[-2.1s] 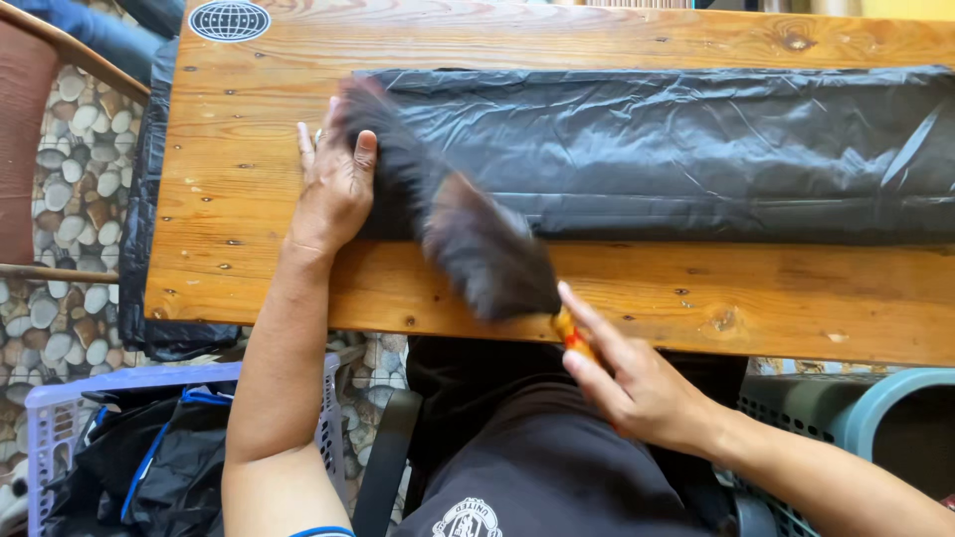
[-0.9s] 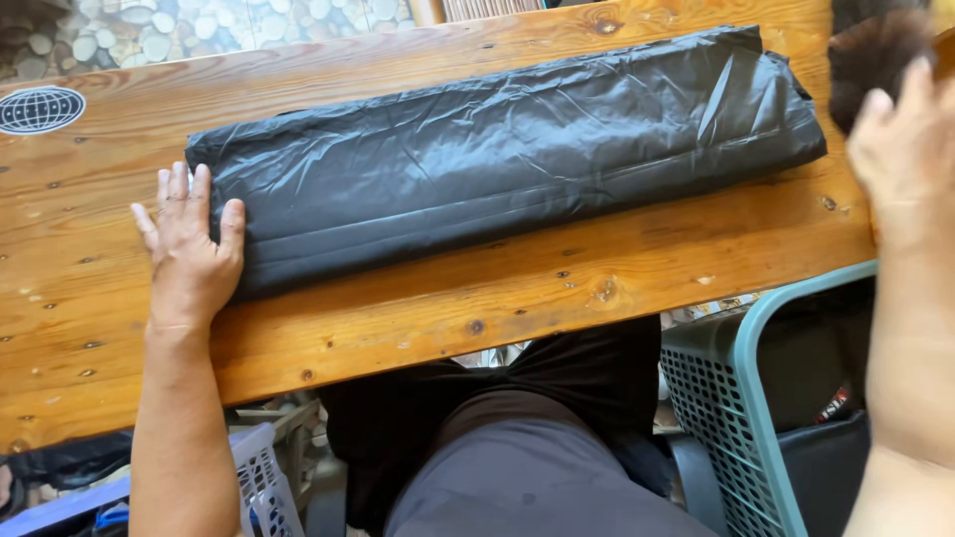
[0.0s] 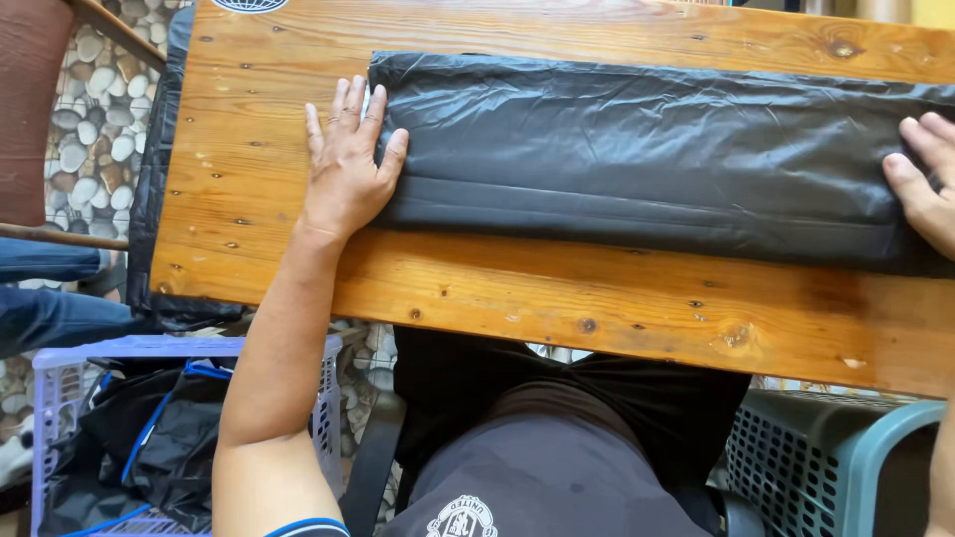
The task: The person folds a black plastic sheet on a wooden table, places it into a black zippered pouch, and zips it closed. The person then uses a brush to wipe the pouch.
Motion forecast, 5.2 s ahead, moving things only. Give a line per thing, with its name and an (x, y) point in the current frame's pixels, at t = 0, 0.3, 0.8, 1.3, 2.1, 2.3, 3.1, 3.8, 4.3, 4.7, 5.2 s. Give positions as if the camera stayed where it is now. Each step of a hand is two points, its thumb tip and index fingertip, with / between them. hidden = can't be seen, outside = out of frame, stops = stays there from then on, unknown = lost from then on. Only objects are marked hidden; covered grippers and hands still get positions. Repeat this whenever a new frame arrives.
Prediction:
black plastic sheet: (664, 161) (664, 161) (664, 161) (664, 161) (639, 156) (639, 155) (632, 155) (640, 158) (650, 158) (673, 158) (679, 159)
left hand: (404, 138)/(383, 90) (403, 137)/(381, 88) (402, 137)/(380, 89) (403, 137)/(376, 83) (350, 191)/(323, 177) (379, 174)/(366, 158) (407, 174)/(359, 148) (410, 191)/(341, 143) (441, 200)/(412, 139) (468, 197)/(492, 153) (511, 174)/(477, 102)
right hand: (895, 156)/(911, 122) (679, 129)/(692, 80) (455, 159)/(459, 104) (436, 162)/(440, 104) (439, 159)/(441, 103) (439, 159)/(441, 101) (437, 161)/(440, 103) (445, 161)/(439, 106) (434, 136)/(442, 115) (493, 55)/(512, 67) (517, 97)/(521, 68)

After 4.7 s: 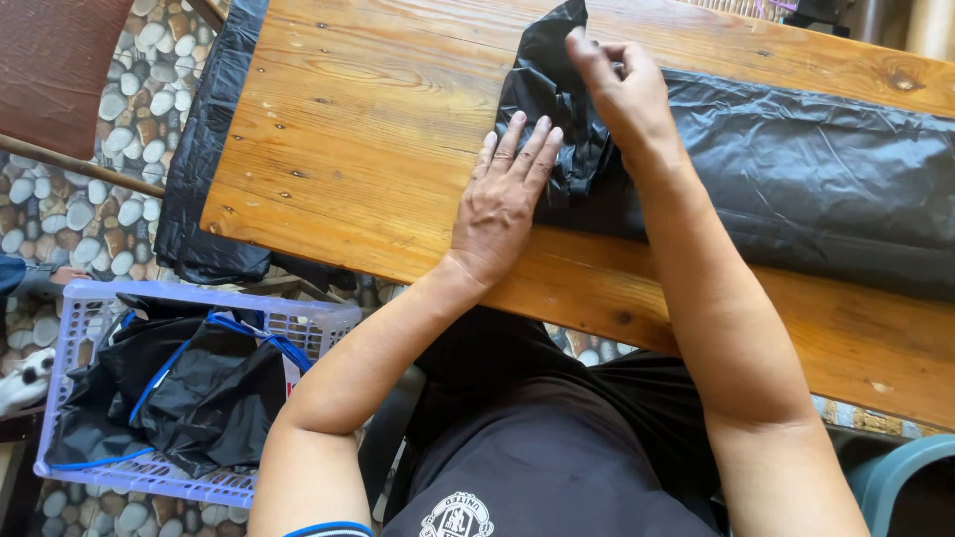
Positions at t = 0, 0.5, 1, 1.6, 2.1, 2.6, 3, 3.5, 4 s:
black plastic sheet: (724, 167) (728, 169) (737, 169) (749, 170) (749, 170) (749, 163) (760, 164) (775, 167) (797, 173)
left hand: (526, 176)/(558, 134) (575, 157)/(553, 82) (584, 173)/(573, 107) (544, 129)/(528, 50) (538, 149)/(500, 114) (575, 165)/(535, 124) (567, 160)/(532, 107) (581, 160)/(561, 96) (635, 178)/(631, 117)
right hand: (577, 38)/(586, 56) (583, 87)/(591, 59) (573, 74)/(602, 18) (546, 105)/(561, 60) (549, 106)/(562, 59) (568, 84)/(574, 35) (595, 74)/(603, 28) (619, 132)/(627, 98) (649, 116)/(648, 101)

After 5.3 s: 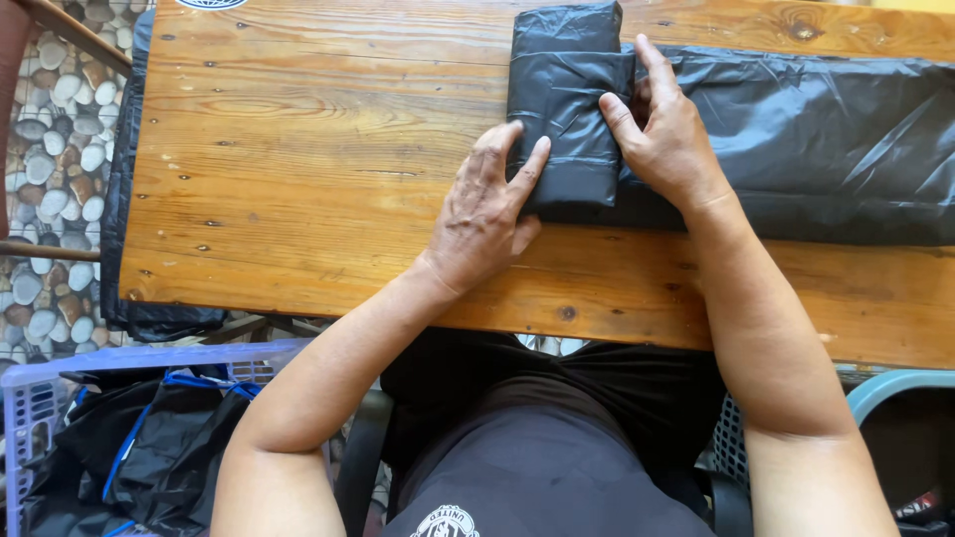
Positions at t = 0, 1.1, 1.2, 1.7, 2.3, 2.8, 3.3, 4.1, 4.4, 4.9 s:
black plastic sheet: (739, 142) (758, 143) (760, 142) (755, 144) (736, 142) (739, 143) (741, 142) (741, 143) (744, 141) (750, 144)
left hand: (525, 214)/(547, 143) (598, 132)/(599, 76) (599, 134)/(600, 78) (623, 121)/(602, 76) (627, 135)/(659, 97) (670, 174)/(650, 96) (664, 181)/(660, 99) stops
right hand: (606, 100)/(640, 38) (578, 168)/(601, 101) (578, 172)/(603, 103) (625, 156)/(624, 105) (711, 147)/(733, 94) (802, 124)/(824, 78) (843, 116)/(839, 84) (897, 265)/(892, 267) (855, 220)/(842, 225) (802, 190)/(815, 194)

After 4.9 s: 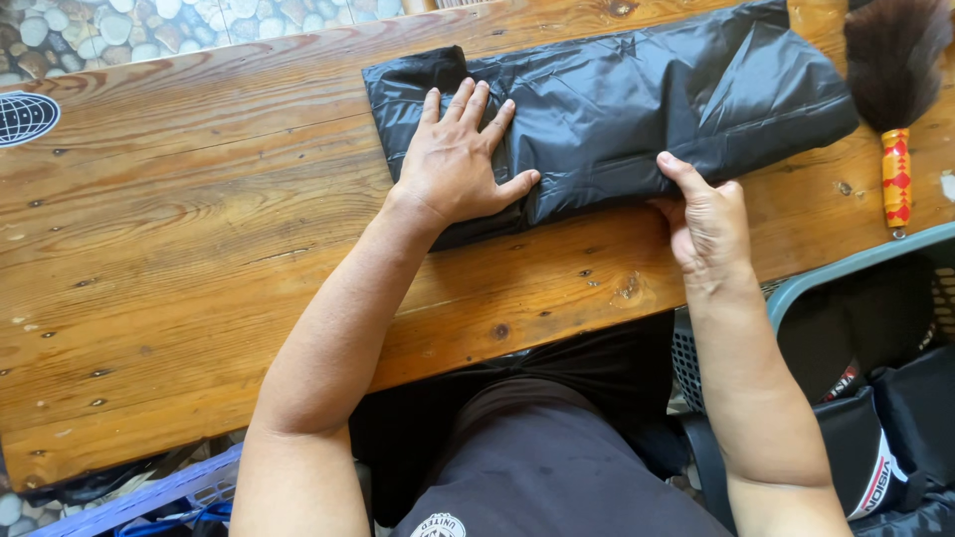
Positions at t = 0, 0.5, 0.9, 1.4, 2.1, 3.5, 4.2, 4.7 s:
black plastic sheet: (604, 127) (601, 130) (541, 140) (515, 128) (521, 135) (518, 127) (509, 127) (505, 128)
left hand: (540, 176)/(512, 101) (540, 178)/(511, 102) (538, 182)/(513, 103) (511, 163)/(469, 111) (484, 225)/(460, 133) (487, 226)/(504, 142) (481, 199)/(469, 116) (501, 203)/(495, 128)
right hand: (661, 155)/(673, 154) (656, 166)/(670, 169) (602, 185)/(650, 110) (590, 206)/(560, 137) (543, 222)/(515, 145) (628, 186)/(636, 131) (628, 192)/(607, 134) (635, 203)/(592, 138)

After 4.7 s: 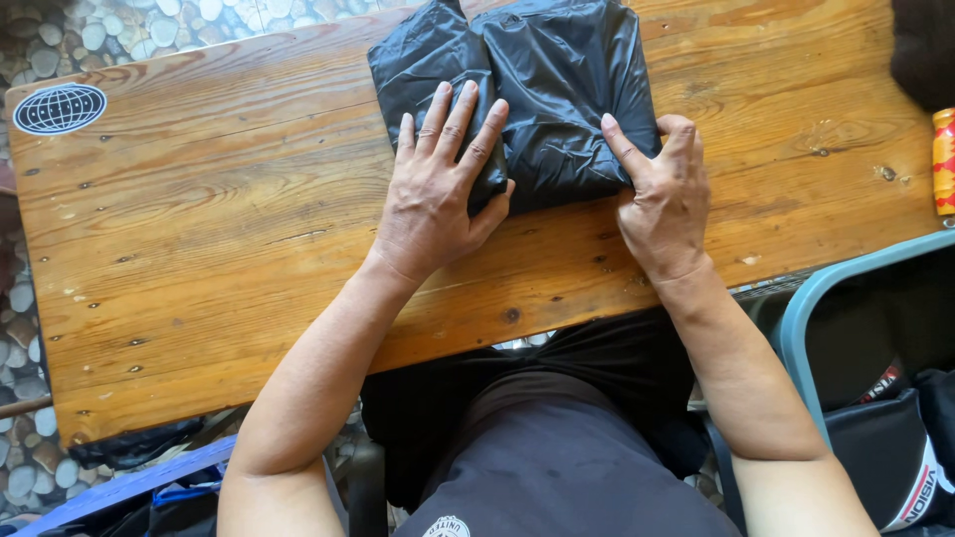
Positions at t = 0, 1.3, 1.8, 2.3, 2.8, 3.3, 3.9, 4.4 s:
black plastic sheet: (516, 107) (502, 112) (494, 116) (494, 114) (493, 119) (495, 121) (496, 119) (503, 120)
left hand: (511, 183)/(504, 105) (506, 202)/(510, 141) (502, 198)/(504, 134) (513, 203)/(504, 140) (503, 199)/(485, 119) (501, 189)/(487, 125) (479, 169)/(462, 102) (492, 178)/(471, 109)
right hand: (652, 185)/(606, 117) (584, 97)/(614, 92) (494, 118)/(499, 50) (492, 127)/(491, 68) (487, 124)/(478, 65) (494, 124)/(482, 53) (477, 132)/(472, 65) (534, 138)/(552, 72)

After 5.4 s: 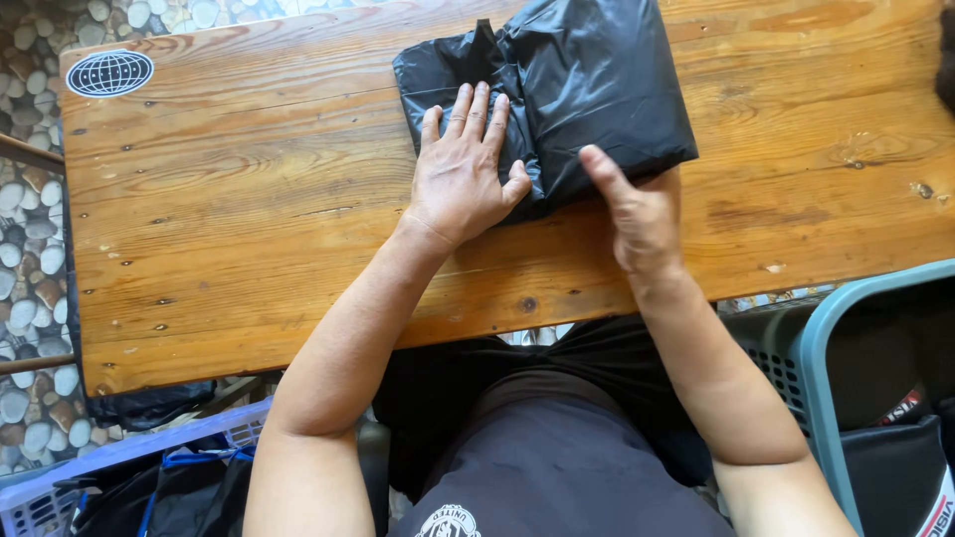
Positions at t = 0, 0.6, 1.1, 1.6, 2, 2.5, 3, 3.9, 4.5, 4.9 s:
black plastic sheet: (545, 104) (468, 120) (462, 115) (510, 110) (542, 76) (543, 78) (549, 87) (557, 160) (544, 122) (523, 131)
left hand: (524, 165)/(504, 97) (424, 68)/(446, 72) (437, 98)/(373, 73) (468, 100)/(423, 28) (460, 98)/(479, 140) (473, 127)/(469, 141) (542, 165)/(490, 121) (599, 196)/(528, 121) (526, 122)/(491, 66) (513, 129)/(469, 63)
right hand: (586, 150)/(626, 108) (500, 187)/(503, 112) (478, 206)/(473, 138) (530, 110)/(527, 84) (547, 109)/(577, 69) (557, 123)/(562, 80) (548, 110)/outside (551, 97)/(600, 124) (596, 6)/(629, 77) (495, 59)/(521, 69)

